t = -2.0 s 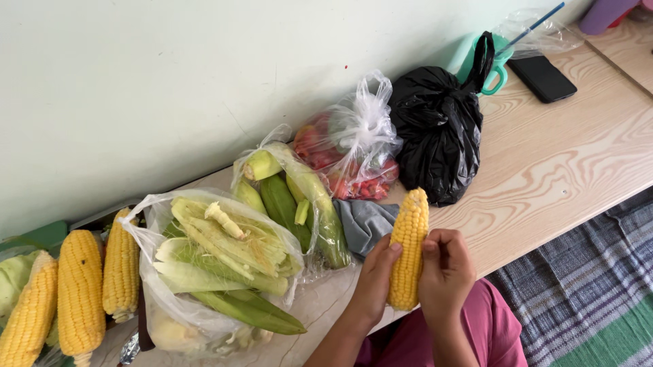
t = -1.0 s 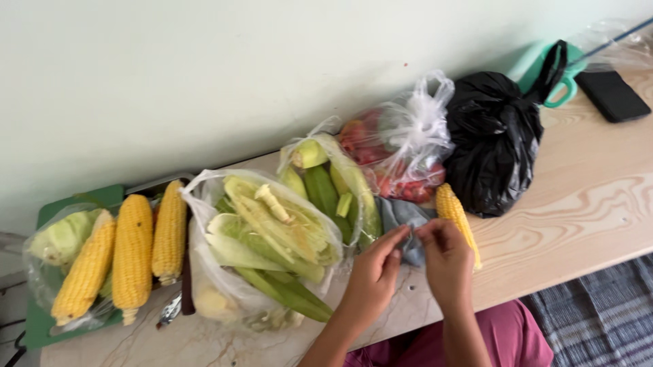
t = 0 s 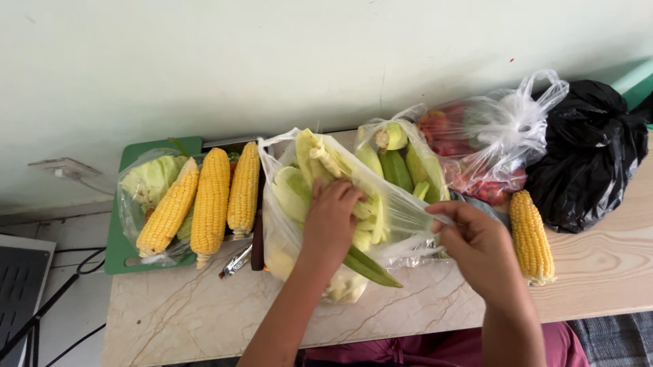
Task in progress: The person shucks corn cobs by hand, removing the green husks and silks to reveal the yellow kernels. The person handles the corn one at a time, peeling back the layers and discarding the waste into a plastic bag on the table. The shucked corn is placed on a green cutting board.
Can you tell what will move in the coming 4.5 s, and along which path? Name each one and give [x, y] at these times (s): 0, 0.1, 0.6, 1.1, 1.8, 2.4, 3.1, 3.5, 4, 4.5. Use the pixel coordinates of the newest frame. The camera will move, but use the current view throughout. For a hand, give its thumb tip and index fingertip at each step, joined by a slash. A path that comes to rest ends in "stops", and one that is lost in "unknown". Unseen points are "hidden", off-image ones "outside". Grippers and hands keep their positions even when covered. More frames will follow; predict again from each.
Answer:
clear plastic bag of corn husks: [329, 216] [329, 217] [329, 214] [322, 215] [324, 212] [314, 229] [320, 227] [325, 228] [324, 234] [324, 234]
left hand: [353, 215]/[362, 197] [352, 217]/[360, 199] [343, 224]/[355, 204] [348, 247]/[338, 224] [374, 230]/[371, 207] [350, 222]/[342, 218] [355, 225]/[359, 202] [342, 229]/[344, 216] [362, 172]/[372, 146] [367, 172]/[371, 152]
right hand: [443, 232]/[430, 210] [444, 232]/[431, 209] [359, 262]/[359, 241] [347, 196]/[353, 192] [382, 248]/[366, 230] [381, 233]/[377, 224] [396, 225]/[385, 213] [387, 210]/[392, 174] [395, 156]/[395, 136] [395, 146]/[396, 119]

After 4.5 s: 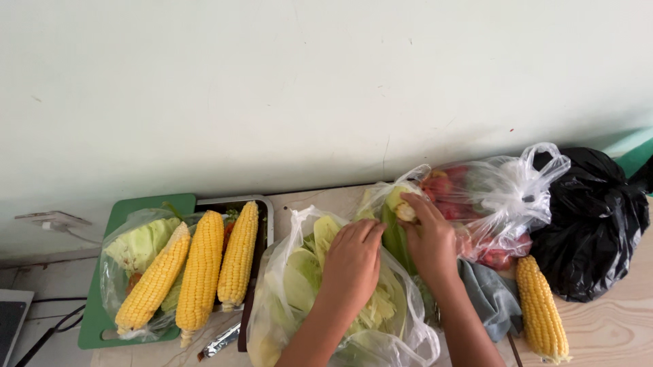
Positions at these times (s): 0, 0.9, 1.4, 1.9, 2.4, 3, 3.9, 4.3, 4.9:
small corn cob: [405, 207] [373, 292] [359, 279] [363, 262] [317, 241] [342, 291] [353, 287] [339, 266] [344, 266]
left hand: [377, 246]/[381, 225] [398, 318]/[379, 279] [364, 282]/[373, 270] [354, 246]/[363, 254] [299, 227]/[312, 213] [337, 274]/[340, 253] [338, 272]/[343, 245] [314, 259]/[316, 229] [363, 280]/[346, 250]
right hand: [405, 218]/[406, 193] [404, 286]/[404, 284] [411, 285]/[400, 276] [425, 295]/[435, 288] [436, 290]/[425, 296] [382, 283]/[370, 266] [426, 272]/[422, 269] [361, 324]/[381, 285] [384, 321]/[382, 317]

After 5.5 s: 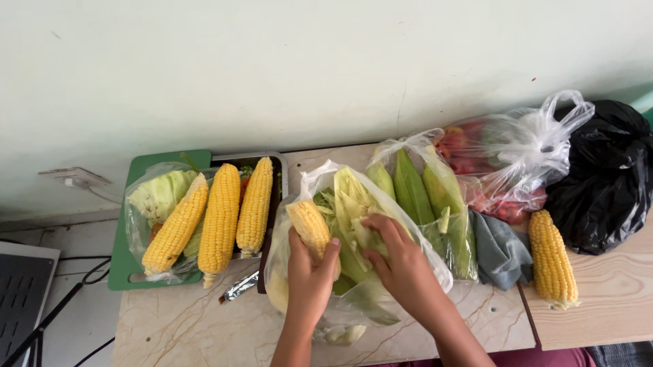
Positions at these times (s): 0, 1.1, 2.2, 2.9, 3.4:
small corn cob: [314, 236] [371, 230] [343, 236] [375, 231] [378, 239]
left hand: [335, 241]/[313, 219] [382, 225]/[381, 206] [339, 222]/[354, 209] [379, 250]/[377, 215] [386, 249]/[374, 214]
right hand: [364, 251]/[366, 220] [409, 214]/[402, 215] [409, 251]/[399, 246] [384, 227]/[381, 203] [409, 233]/[410, 234]

